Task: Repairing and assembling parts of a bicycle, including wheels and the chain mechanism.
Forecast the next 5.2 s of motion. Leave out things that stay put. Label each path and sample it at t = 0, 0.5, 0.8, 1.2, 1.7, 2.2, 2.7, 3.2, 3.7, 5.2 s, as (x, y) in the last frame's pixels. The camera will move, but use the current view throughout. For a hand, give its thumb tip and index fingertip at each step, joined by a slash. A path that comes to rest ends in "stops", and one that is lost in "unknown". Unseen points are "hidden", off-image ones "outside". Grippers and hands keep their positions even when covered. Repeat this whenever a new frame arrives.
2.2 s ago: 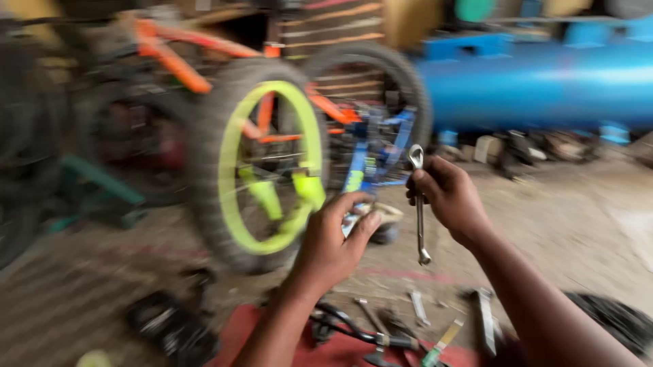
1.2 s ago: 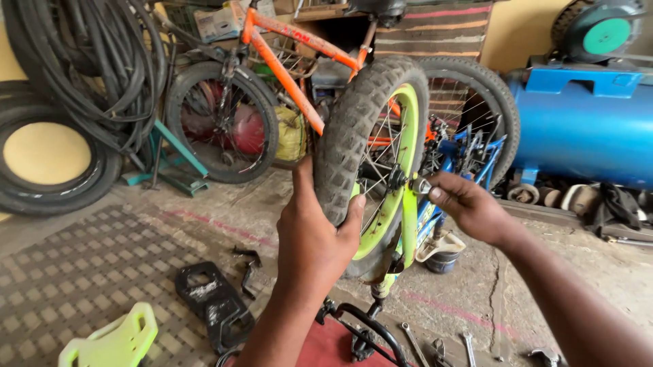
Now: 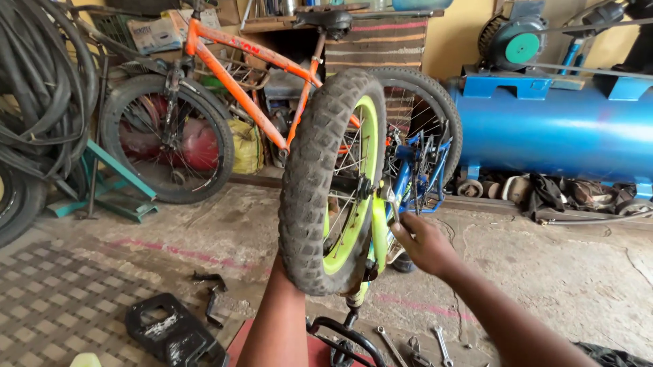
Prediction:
steel ring spanner: (398, 219) (383, 256) (406, 144) (417, 141) (412, 176) (411, 172) (417, 124) (406, 113) (404, 212) (370, 258)
fat-tyre wheel with neon green rim: (335, 183) (337, 181) (343, 193) (340, 192) (347, 191) (348, 189) (346, 189) (340, 190) (342, 187) (333, 182)
small bicycle's neon green fork with black handlebar: (371, 269) (372, 269) (377, 282) (375, 281) (380, 279) (380, 276) (379, 276) (373, 275) (374, 271) (364, 269)
left hand: (305, 196)/(318, 186) (299, 246)/(308, 234) (315, 207)/(322, 196) (317, 213)/(322, 201) (314, 218)/(322, 217) (326, 218)/(336, 220) (314, 254)/(325, 255) (305, 263)/(317, 264) (305, 271)/(319, 271) (324, 211)/(338, 212)
right hand: (392, 226)/(398, 223) (365, 338)/(363, 313) (399, 153)/(397, 155) (420, 110)/(443, 84) (418, 179)/(411, 144) (421, 173)/(411, 143) (407, 159)/(402, 129) (398, 159)/(385, 129) (402, 219)/(403, 219) (382, 286)/(371, 277)

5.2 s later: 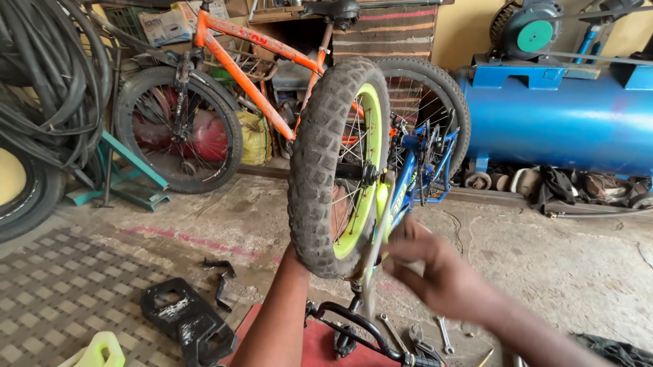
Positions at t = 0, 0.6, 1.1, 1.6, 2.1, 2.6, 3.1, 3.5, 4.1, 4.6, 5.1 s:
steel ring spanner: (377, 245) (403, 199) (388, 233) (386, 239) (389, 110) (400, 200) (384, 179) (400, 192) (400, 99) (373, 257) (404, 183)
left hand: (330, 198)/(345, 199) (327, 196)/(335, 202) (335, 190)/(321, 177) (336, 190)/(317, 168) (337, 195)/(326, 190) (335, 202)/(331, 192) (336, 197)/(329, 193) (330, 200)/(329, 194) (331, 200)/(330, 192) (333, 198)/(332, 191) (292, 187)/(312, 192)
right hand: (388, 273)/(377, 264) (408, 218)/(405, 215) (386, 250)/(388, 247) (384, 258)/(386, 252) (379, 125)/(383, 120) (404, 220)/(404, 216) (390, 189)/(378, 192) (408, 216)/(402, 192) (390, 151)/(376, 135) (389, 293)/(375, 272) (415, 201)/(415, 186)

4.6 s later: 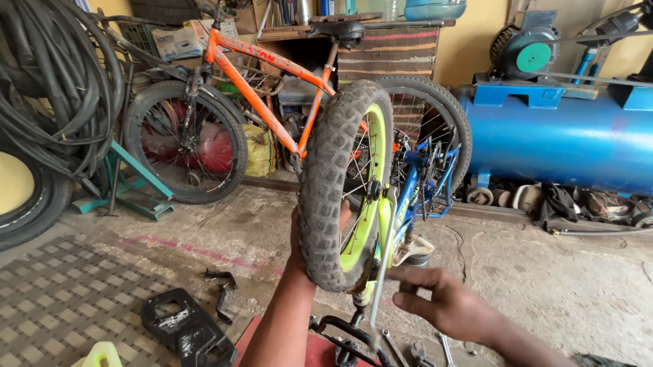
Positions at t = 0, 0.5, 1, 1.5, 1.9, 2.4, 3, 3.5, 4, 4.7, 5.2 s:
steel ring spanner: (382, 267) (411, 195) (380, 223) (409, 184) (403, 231) (380, 330) (268, 244) (280, 184) (313, 178) (304, 207) (299, 223)
fat-tyre wheel with neon green rim: (347, 187) (348, 186) (350, 186) (349, 187) (350, 186) (350, 177) (349, 189) (346, 188) (377, 184) (373, 198) (376, 196)
small bicycle's neon green fork with black handlebar: (377, 270) (378, 270) (382, 271) (380, 272) (380, 272) (382, 265) (382, 269) (382, 265) (386, 264) (321, 264) (325, 248)
left hand: (343, 207)/(341, 200) (303, 196)/(323, 201) (310, 199)/(327, 198) (306, 196)/(322, 200) (345, 207)/(344, 201) (343, 337)/(345, 331) (253, 252)/(250, 250) (273, 192)/(269, 185) (287, 177)/(286, 182) (254, 198)/(260, 201) (282, 258)/(294, 240)
right hand: (397, 304)/(383, 283) (422, 212)/(422, 198) (402, 241)/(384, 228) (420, 203)/(410, 178) (400, 244)/(404, 232) (382, 328)/(380, 324) (384, 242)/(385, 224) (369, 237)/(366, 230) (378, 227)/(379, 218) (370, 238)/(392, 214) (395, 214)/(407, 215)

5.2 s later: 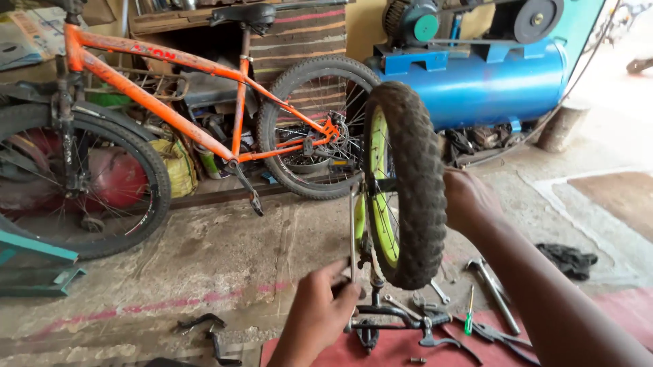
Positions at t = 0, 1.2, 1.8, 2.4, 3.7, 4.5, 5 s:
steel ring spanner: (353, 240) (351, 136) (351, 203) (347, 124) (347, 207) (339, 126) (341, 138)
fat-tyre wheel with neon green rim: (405, 185) (414, 182) (411, 184) (411, 183) (408, 185) (404, 180) (391, 182)
small bicycle's neon green fork with black handlebar: (367, 253) (369, 249) (365, 248) (368, 246) (363, 249) (360, 241) (349, 238)
left hand: (357, 285)/(353, 259) (325, 117)/(349, 142) (329, 195)/(325, 201) (339, 53)/(355, 79) (336, 220)/(338, 219) (335, 74)/(333, 73) (323, 44)/(336, 65)
right hand: (429, 196)/(439, 194) (429, 195)/(423, 174) (426, 197)/(425, 172) (425, 198)/(423, 179) (429, 195)/(424, 174) (419, 195)/(417, 168) (429, 137)/(412, 133)

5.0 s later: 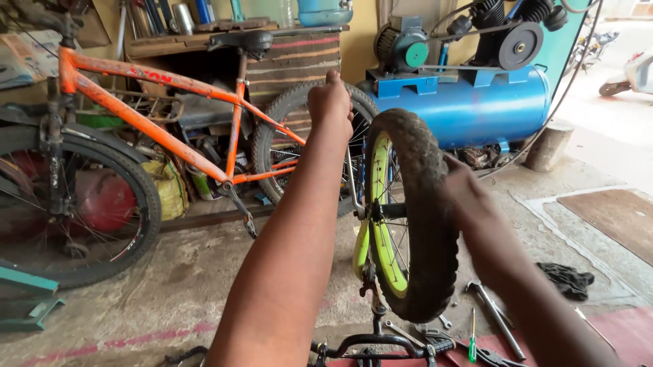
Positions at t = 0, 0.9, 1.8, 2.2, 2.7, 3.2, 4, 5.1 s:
steel ring spanner: (350, 163) hidden (338, 258) (348, 202) (346, 191) (357, 207) hidden (364, 268)
fat-tyre wheel with neon green rim: (411, 214) (422, 215) (422, 217) (417, 213) (422, 220) (415, 219) (421, 220) (423, 224)
small bicycle's neon green fork with black handlebar: (368, 277) (377, 285) (383, 291) (380, 286) (388, 295) (384, 294) (377, 296) (376, 286)
right hand: (455, 168)/(429, 161) (424, 214)/(445, 160) (477, 224)/(455, 212) (467, 225)/(459, 220) (455, 223)/(452, 220) (469, 217)/(460, 231) (466, 228)/(452, 226) (453, 249)/(459, 215)

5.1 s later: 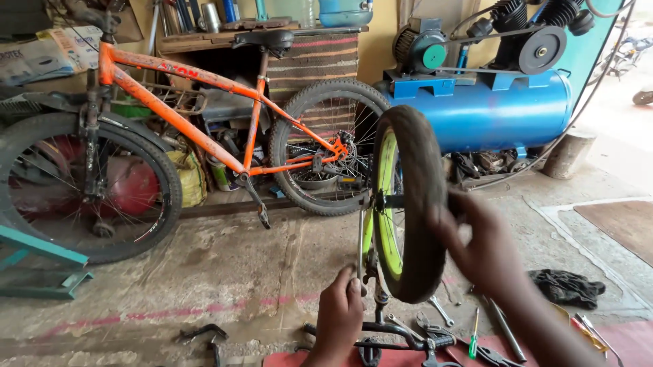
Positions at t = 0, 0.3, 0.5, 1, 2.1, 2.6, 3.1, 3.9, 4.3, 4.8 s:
steel ring spanner: (360, 245) (361, 245) (361, 245) (361, 243) (351, 206) (503, 197) (458, 224) (423, 220) (473, 267) (471, 132)
fat-tyre wheel with neon green rim: (409, 203) (410, 201) (410, 201) (410, 201) (419, 200) (462, 211) (494, 199) (431, 199) (436, 201) (444, 205)
small bicycle's neon green fork with black handlebar: (370, 265) (370, 265) (370, 265) (370, 265) (370, 265) (422, 323) (466, 265) (439, 267) (439, 269) (447, 268)
left hand: (357, 280)/(358, 268) (357, 280)/(360, 276) (358, 281)/(361, 274) (364, 273)/(364, 264) (354, 274)/(350, 240) (470, 177)/(427, 145) (510, 200)/(444, 161) (442, 139)/(420, 88) (449, 142)/(427, 93) (465, 146)/(434, 95)
right hand: (432, 224)/(440, 197) (429, 311)/(441, 273) (443, 276)/(455, 249) (461, 231)/(449, 215) (450, 210)/(486, 157) (502, 202)/(488, 200) (459, 219)/(446, 208) (432, 231)/(423, 233) (473, 323)/(482, 306) (480, 80)/(479, 72)

